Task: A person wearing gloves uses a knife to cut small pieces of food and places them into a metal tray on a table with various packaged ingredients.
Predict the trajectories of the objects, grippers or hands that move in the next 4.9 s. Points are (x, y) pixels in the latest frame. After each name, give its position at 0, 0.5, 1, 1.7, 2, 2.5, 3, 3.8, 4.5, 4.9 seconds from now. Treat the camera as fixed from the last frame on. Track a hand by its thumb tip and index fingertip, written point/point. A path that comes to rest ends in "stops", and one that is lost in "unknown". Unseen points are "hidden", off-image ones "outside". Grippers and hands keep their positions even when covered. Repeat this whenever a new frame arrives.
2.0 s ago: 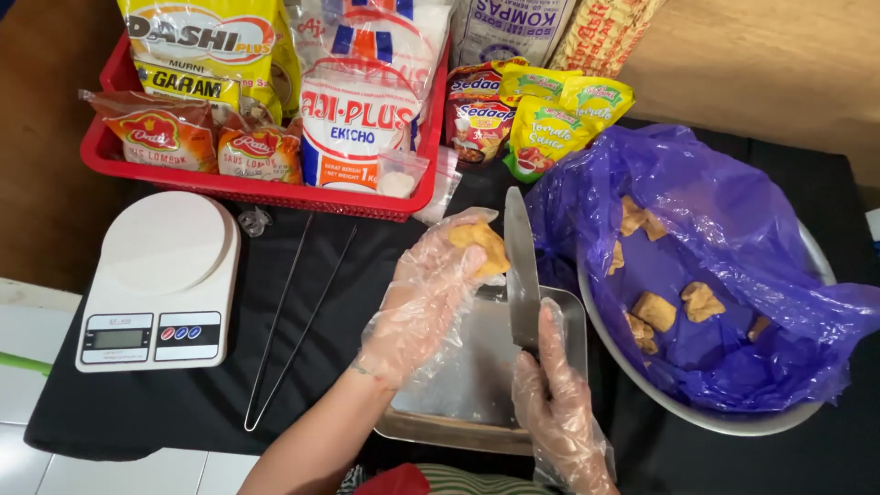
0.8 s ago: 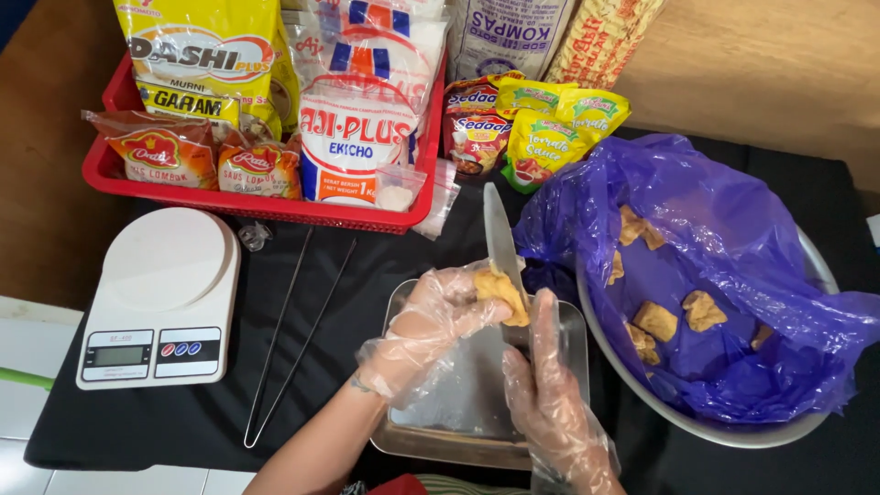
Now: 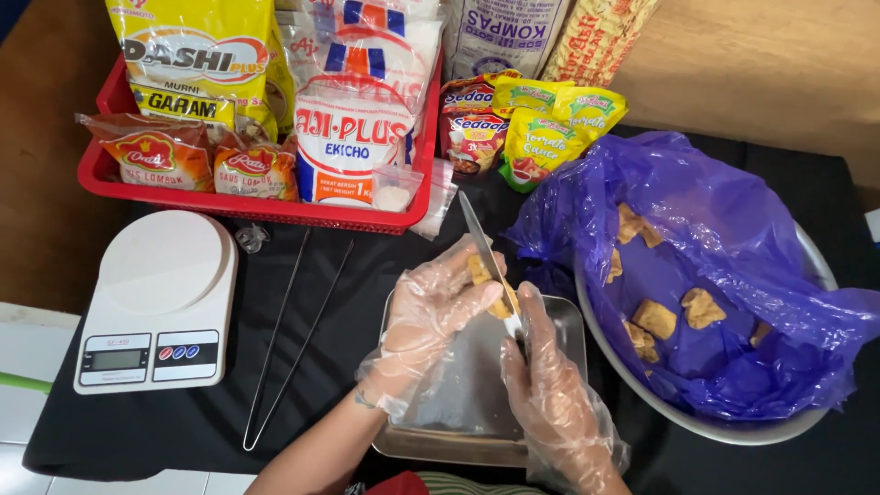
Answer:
kitchen knife with black handle: (500, 282) (516, 291) (532, 276) (538, 280) (582, 287) (541, 268) (550, 223) (584, 237) stops
rectangular metal tray: (477, 378) (477, 378) (477, 378) (477, 378) (477, 378) (483, 363) (489, 334) stops
fried tofu piece: (492, 286) (514, 304) (503, 299) (492, 287) (460, 285) (448, 290) (492, 248) (505, 266) stops
left hand: (499, 286)/(499, 251) (522, 317)/(521, 274) (501, 308)/(508, 259) (474, 293)/(492, 257) (455, 282)/(469, 254) (449, 278)/(459, 261) (498, 256)/(497, 214) (485, 259)/(488, 236) stops
right hand: (508, 353)/(528, 289) (522, 361)/(544, 303) (523, 339)/(533, 284) (536, 328)/(523, 306) (556, 330)/(571, 298) (539, 311)/(544, 300) (507, 276)/(530, 239) (539, 268)/(540, 249) stops

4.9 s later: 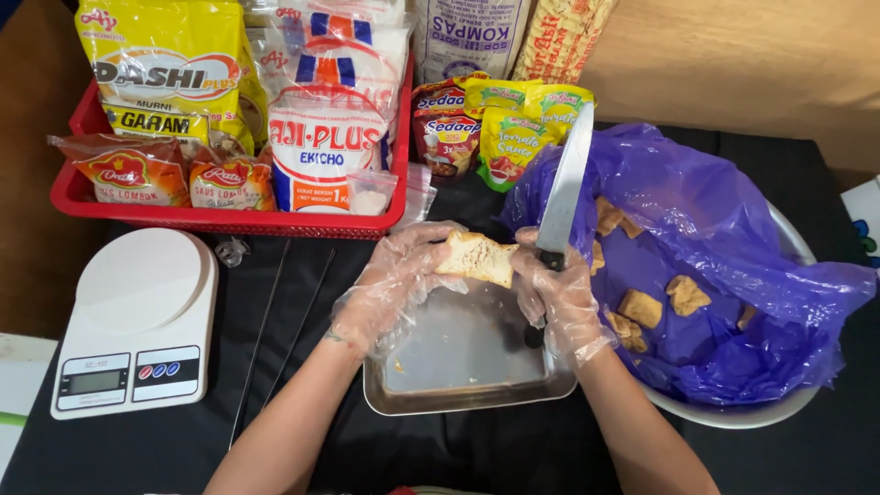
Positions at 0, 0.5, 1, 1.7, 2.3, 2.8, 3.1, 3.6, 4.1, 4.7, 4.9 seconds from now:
kitchen knife with black handle: (557, 223) (558, 225) (556, 226) (556, 225) (547, 226) (536, 237) (549, 229) (512, 237) (640, 256) (643, 281) (644, 286)
fried tofu piece: (477, 258) (480, 260) (478, 262) (480, 260) (489, 278) (478, 287) (509, 291) (514, 289) (522, 299) stops
left hand: (453, 247)/(457, 227) (453, 248)/(460, 228) (454, 250)/(459, 231) (454, 248)/(457, 229) (480, 283)/(476, 244) (484, 293)/(479, 258) (479, 287)/(476, 253) (461, 267)/(461, 265) (459, 262)/(455, 261) stops
right hand: (514, 260)/(518, 238) (512, 262)/(517, 238) (513, 263)/(517, 238) (513, 264)/(517, 240) (508, 272)/(511, 246) (505, 282)/(509, 252) (521, 280)/(526, 245) (527, 272)/(525, 250) (644, 286)/(645, 268) (640, 315)/(649, 298) (640, 325)/(654, 308)

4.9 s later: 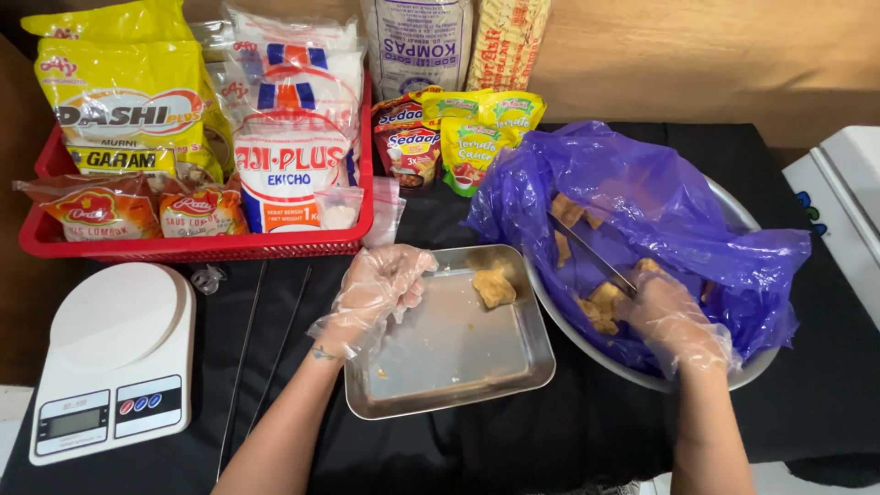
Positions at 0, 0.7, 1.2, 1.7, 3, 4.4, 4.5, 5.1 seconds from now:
kitchen knife with black handle: (610, 269) (643, 233) (517, 223) (490, 233) (447, 247) (434, 244) (441, 250) (453, 253)
smooth square fried tofu piece: (606, 297) (590, 266) (440, 254) (425, 247) (415, 248) (426, 251) (429, 247) (436, 242)
left hand: (430, 262)/(431, 262) (437, 275)/(437, 244) (447, 257)/(435, 229) (423, 248)/(412, 208) (430, 259)/(413, 221) (444, 267)/(431, 222) (452, 274)/(418, 209) (445, 263)/(424, 216)
right hand: (611, 306)/(622, 289) (602, 278)/(610, 261) (464, 260)/(468, 248) (466, 273)/(490, 224) (456, 296)/(465, 239) (452, 304)/(451, 246) (453, 300)/(456, 245) (455, 289)/(453, 240)

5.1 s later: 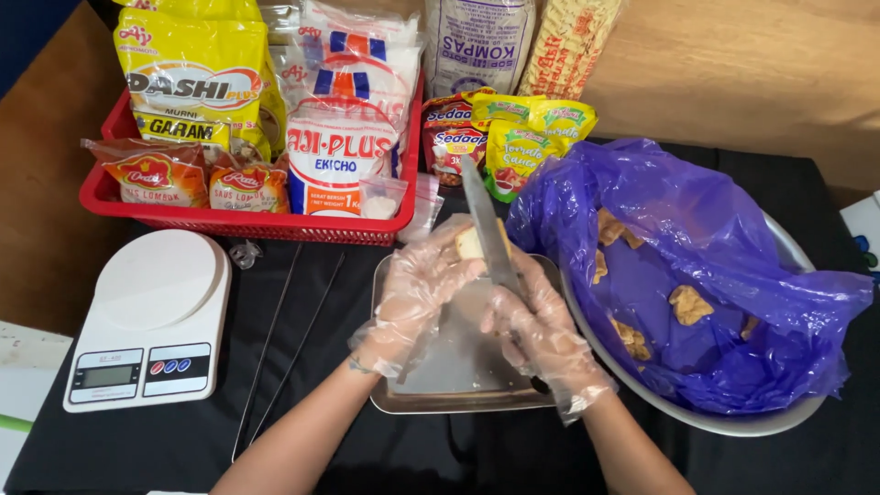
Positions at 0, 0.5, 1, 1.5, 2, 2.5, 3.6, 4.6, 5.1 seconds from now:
kitchen knife with black handle: (496, 257) (503, 262) (518, 250) (559, 249) (566, 246) (562, 247) (562, 248) (557, 252) (549, 252)
smooth square fried tofu piece: (480, 243) (469, 239) (478, 245) (497, 257) (496, 255) (492, 255) (492, 255) (488, 269) (493, 286)
left hand: (488, 266)/(471, 216) (471, 245)/(464, 214) (477, 247)/(469, 219) (460, 247)/(472, 242) (471, 244)/(472, 246) (473, 240)/(469, 243) (472, 237)/(469, 243) (482, 262)/(482, 243) (489, 268)/(497, 262)
right hand: (495, 293)/(497, 244) (503, 286)/(499, 241) (510, 282)/(503, 280) (526, 260)/(523, 265) (530, 260)/(526, 261) (524, 262)/(521, 262) (524, 261)/(522, 260) (508, 263)/(520, 243) (497, 284)/(518, 250)

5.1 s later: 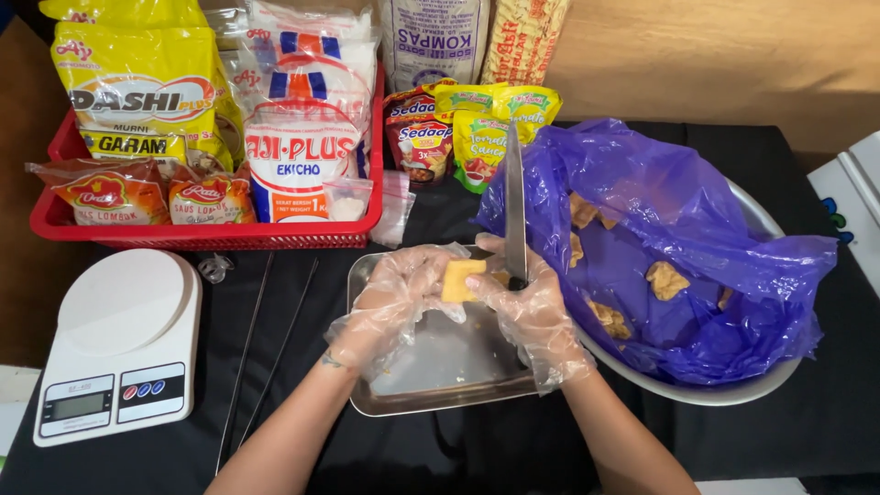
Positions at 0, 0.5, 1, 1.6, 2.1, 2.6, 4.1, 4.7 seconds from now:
kitchen knife with black handle: (516, 241) (521, 238) (528, 231) (586, 225) (739, 262) (765, 299) (681, 277) (554, 228)
wrinkled fried tofu piece: (667, 281) (667, 281) (667, 281) (667, 281) (667, 281) (667, 281) (663, 297) (489, 259)
left hand: (455, 262)/(464, 255) (464, 271)/(463, 252) (454, 282)/(453, 231) (458, 295)/(460, 277) (462, 282)/(458, 273) (443, 268)/(441, 274) (421, 258)/(423, 272) (493, 291)/(481, 237)
right hand: (466, 278)/(485, 242) (480, 254)/(483, 248) (480, 265)/(488, 245) (525, 241)/(527, 237) (681, 285)/(668, 272) (711, 309)/(715, 291) (652, 310)/(672, 286) (493, 276)/(498, 245)

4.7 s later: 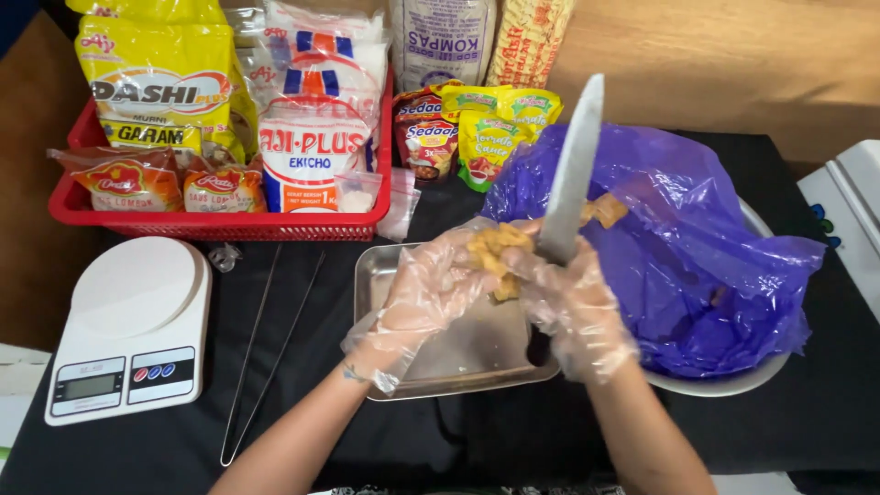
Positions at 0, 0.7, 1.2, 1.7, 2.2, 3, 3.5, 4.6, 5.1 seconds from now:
kitchen knife with black handle: (561, 220) (519, 241) (513, 244) (529, 238) (526, 241) (526, 241) (515, 245) (520, 243) (522, 243)
wrinkled fried tofu piece: (498, 249) (458, 262) (463, 274) (466, 262) (459, 262) (459, 260) (462, 269) stops
left hand: (502, 279)/(489, 228) (455, 260)/(450, 228) (468, 272)/(464, 243) (468, 281)/(461, 252) (459, 255)/(454, 240) (466, 255)/(459, 237) (472, 273)/(455, 264) (471, 282)/(458, 236) (486, 292)/(473, 249)
right hand: (501, 264)/(507, 236) (475, 258)/(480, 256) (460, 265)/(463, 247) (469, 261)/(477, 256) (461, 272)/(474, 254) (464, 274)/(476, 249) (454, 295)/(466, 242) (471, 267)/(478, 252) (475, 268)/(486, 255)

